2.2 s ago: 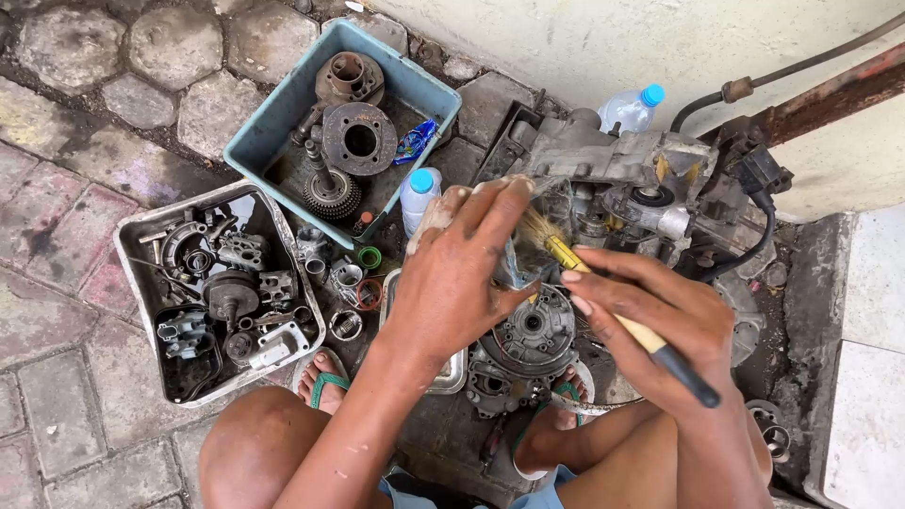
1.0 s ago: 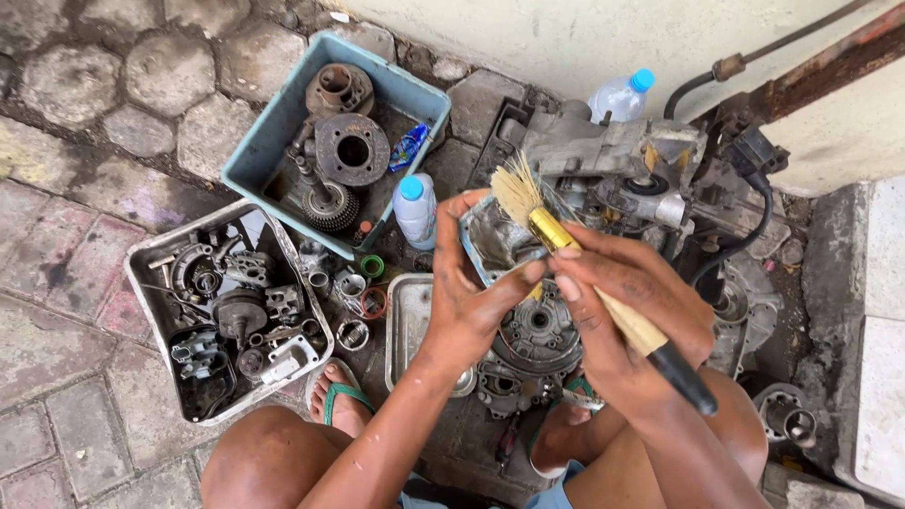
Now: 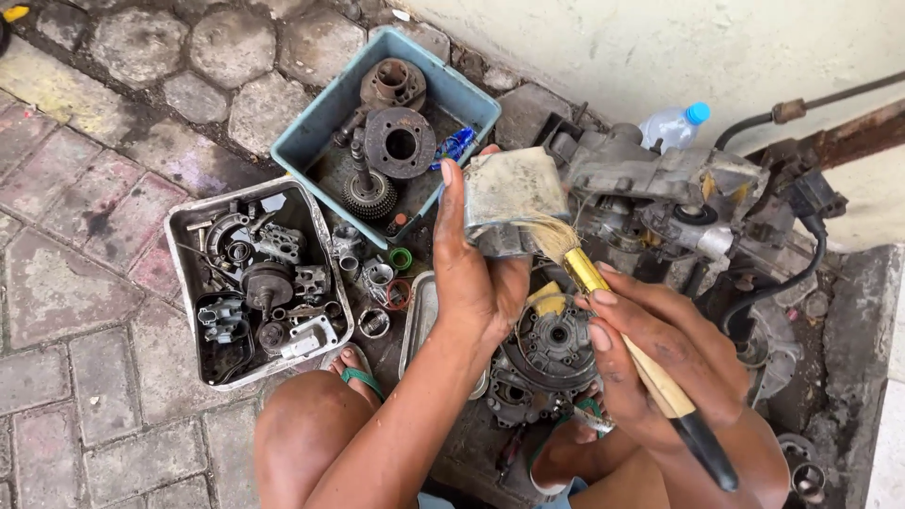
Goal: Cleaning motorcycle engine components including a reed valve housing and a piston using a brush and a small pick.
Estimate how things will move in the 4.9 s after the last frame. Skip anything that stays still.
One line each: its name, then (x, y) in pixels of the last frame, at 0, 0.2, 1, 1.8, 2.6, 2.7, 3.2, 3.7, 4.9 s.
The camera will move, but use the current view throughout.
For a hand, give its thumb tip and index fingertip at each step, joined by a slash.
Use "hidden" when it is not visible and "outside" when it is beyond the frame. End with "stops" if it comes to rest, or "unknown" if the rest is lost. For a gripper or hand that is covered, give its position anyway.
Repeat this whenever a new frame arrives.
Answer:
wooden-handled paintbrush with yellow ferrule: (632, 351) (602, 347) (582, 299) (607, 298) (583, 283) (607, 267) (665, 242) (656, 264) (798, 291)
boxy grey metal housing: (512, 202) (520, 200) (550, 177) (552, 176) (530, 180) (531, 181) (539, 180) (533, 187) (509, 269)
left hand: (445, 170)/(493, 152) (455, 167)/(489, 150) (489, 149)/(538, 140) (514, 143)/(521, 156) (519, 144)/(512, 153) (523, 149)/(511, 162) (529, 147)/(529, 150) (530, 162)/(539, 167) (530, 297)/(492, 275)
right hand: (598, 325)/(602, 300) (567, 322)/(571, 297) (555, 274)/(551, 244) (568, 257)/(573, 239) (544, 271)/(539, 253) (578, 247)/(579, 225) (649, 232)/(631, 220) (625, 253)/(603, 247) (750, 272)/(748, 253)

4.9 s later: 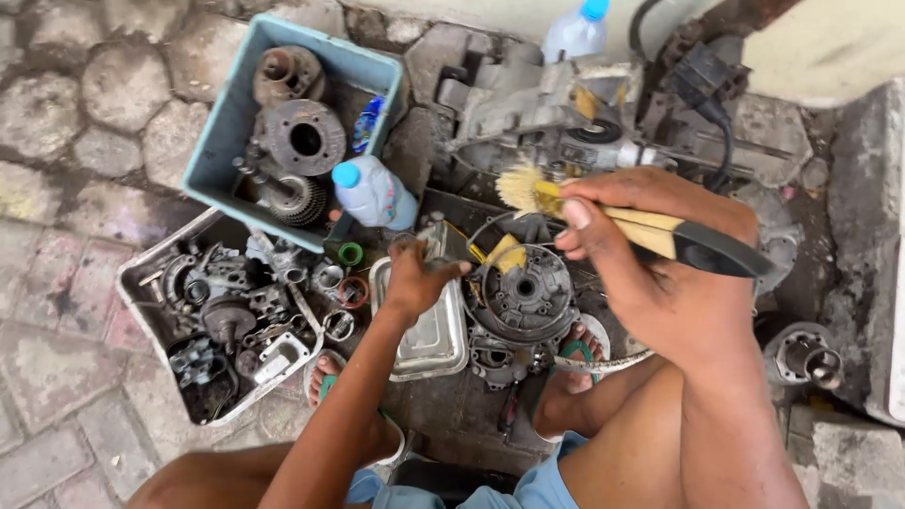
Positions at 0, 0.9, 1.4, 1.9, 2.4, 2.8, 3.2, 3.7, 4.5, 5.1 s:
wooden-handled paintbrush with yellow ferrule: (629, 223) (486, 259) (471, 236) (437, 228) (362, 304) (334, 298) (381, 279) (432, 281) (546, 271) (554, 227)
boxy grey metal housing: (436, 243) hidden hidden hidden (467, 176) stops
reed valve assembly with blue gasket: (280, 358) (280, 358) (280, 358) (280, 358) (280, 358) (274, 368) (286, 358) (290, 276) (392, 257) (389, 246)
left hand: (467, 265)/(432, 249) (468, 226)/(479, 198) (481, 226)/(490, 199) (410, 295)/(409, 278) (279, 318)/(276, 304) (315, 366)/(288, 337) (327, 365)/(297, 330) (320, 310)/(284, 242) (405, 251)/(389, 196) (394, 229)/(407, 189)
right hand: (573, 214)/(569, 191) (527, 314)/(469, 240) (493, 290)/(459, 222) (435, 247)/(425, 220) (352, 314)/(366, 314) (296, 294)/(324, 275) (372, 266)/(376, 279) (427, 275)/(422, 278) (552, 282)/(533, 265) (550, 227)/(533, 214)

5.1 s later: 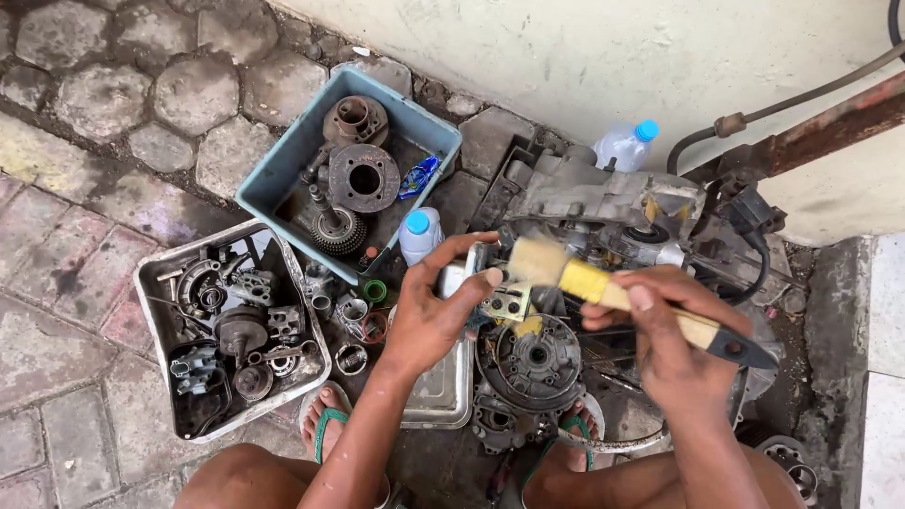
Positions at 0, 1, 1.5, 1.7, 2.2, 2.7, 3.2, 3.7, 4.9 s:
wooden-handled paintbrush with yellow ferrule: (639, 301) (610, 306) (623, 360) (631, 345) (634, 315) (639, 319) (620, 357) (607, 363) (654, 317)
reed valve assembly with blue gasket: (484, 288) (491, 311) (500, 303) (494, 317) (502, 308) (499, 320) (490, 302) (489, 301) (494, 315)
left hand: (493, 275)/(500, 241) (487, 270)/(509, 267) (497, 275)/(516, 268) (500, 286)/(511, 269) (505, 293)/(506, 269) (510, 305)/(510, 277) (501, 287)/(498, 263) (495, 282)/(494, 262) (499, 308)/(508, 274)
right hand: (636, 300)/(620, 286) (606, 300)/(582, 297) (596, 341)/(580, 346) (604, 332)/(595, 351) (619, 309)/(599, 310) (636, 312)/(613, 310) (601, 334)/(578, 343) (581, 341)/(556, 364) (653, 296)/(630, 301)

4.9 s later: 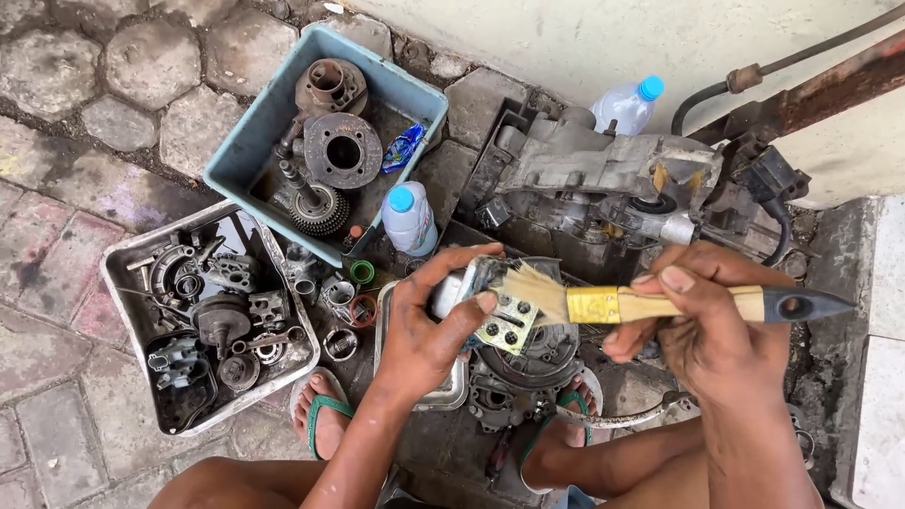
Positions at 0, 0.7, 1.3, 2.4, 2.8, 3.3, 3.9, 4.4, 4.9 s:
wooden-handled paintbrush with yellow ferrule: (665, 303) (659, 287) (608, 333) (513, 377) (524, 389) (557, 357) (581, 329) (634, 319) (525, 307)
reed valve assembly with blue gasket: (485, 304) (478, 290) (456, 273) (427, 257) (446, 262) (439, 264) (433, 269) (469, 270) (418, 286)
left hand: (490, 297)/(500, 256) (471, 281)/(486, 246) (434, 262)/(453, 229) (369, 263)/(399, 242) (434, 266)/(457, 242) (441, 256)/(424, 227) (409, 253)/(417, 235) (466, 260)/(460, 230) (442, 280)/(417, 270)
right hand: (664, 278)/(637, 284) (656, 259)/(623, 275) (588, 308)/(566, 321) (507, 371)/(467, 372) (481, 373)/(480, 354) (513, 332)/(505, 320) (537, 297)/(527, 287) (593, 284)/(587, 265) (488, 294)/(485, 290)

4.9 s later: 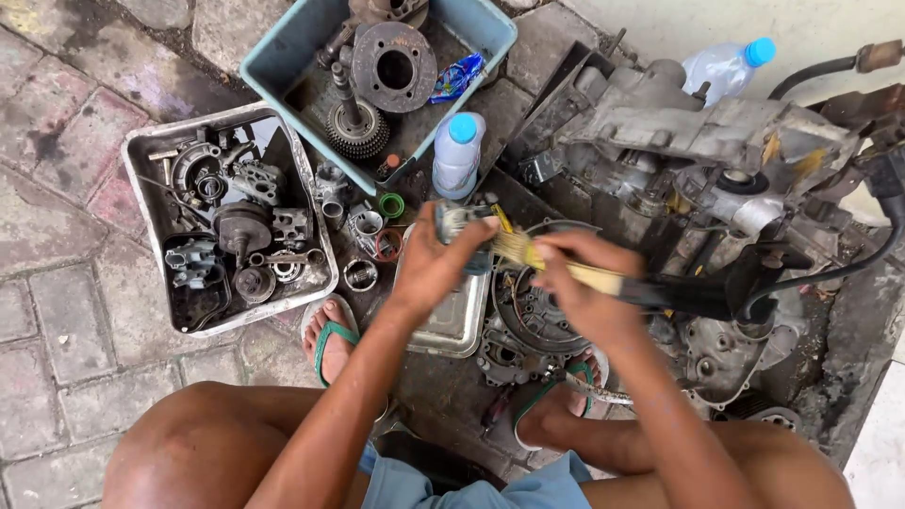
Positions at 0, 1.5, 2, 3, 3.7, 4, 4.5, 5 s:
wooden-handled paintbrush with yellow ferrule: (580, 271) (525, 294) (628, 384) (754, 326) (621, 368) (640, 345) (683, 321) (681, 382)
reed valve assembly with blue gasket: (465, 230) (485, 278) (531, 297) (569, 218) (533, 229) (517, 229) (526, 243) (526, 236)
left hand: (497, 227)/(462, 213) (472, 259)/(488, 246) (493, 282)/(517, 228) (576, 200)/(571, 141) (538, 225)/(534, 173) (525, 225)/(513, 166) (541, 243)/(533, 187) (529, 237)/(528, 190)
right hand: (542, 251)/(539, 246) (500, 279)/(496, 275) (583, 327)/(570, 318) (700, 271)/(701, 258) (566, 333)/(554, 332) (601, 320)/(566, 324) (633, 273)/(629, 269) (628, 344)/(613, 341)

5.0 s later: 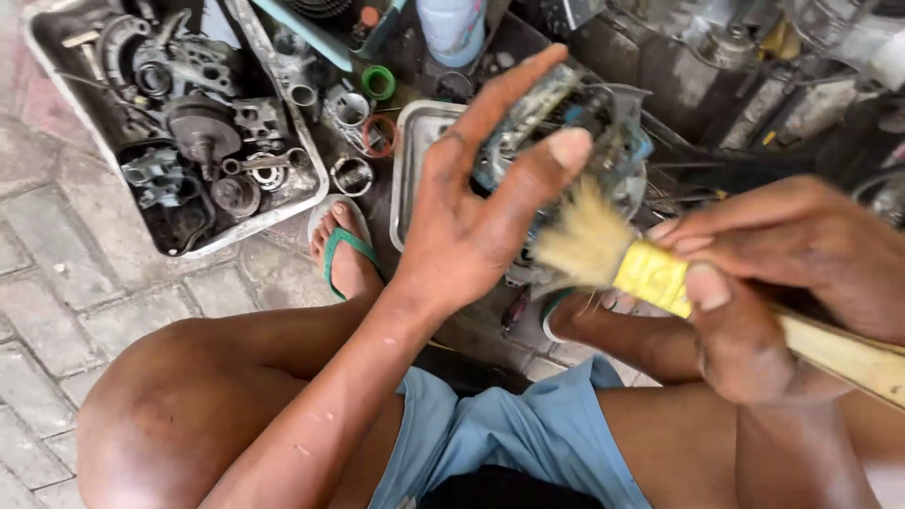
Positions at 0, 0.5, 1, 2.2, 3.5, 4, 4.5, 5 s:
wooden-handled paintbrush with yellow ferrule: (764, 314) (804, 251) (783, 273) (767, 285) (624, 365) (732, 307) (690, 336) (668, 338)
reed valve assembly with blue gasket: (563, 139) (560, 159) (568, 150) (548, 159) (517, 146) (519, 148) (514, 127) (487, 123)
left hand: (570, 145)/(565, 51) (560, 151)/(565, 59) (571, 143)/(570, 59) (572, 159)/(549, 71) (453, 99)/(546, 87) (415, 88)/(545, 77) (546, 119)/(541, 69) (481, 91)/(554, 93)
right hand: (695, 267)/(669, 256) (749, 218)/(712, 195) (732, 215)/(697, 227) (706, 202)/(683, 224) (585, 304)/(584, 311) (674, 234)/(626, 254) (637, 263)/(611, 253) (611, 270)/(591, 278)

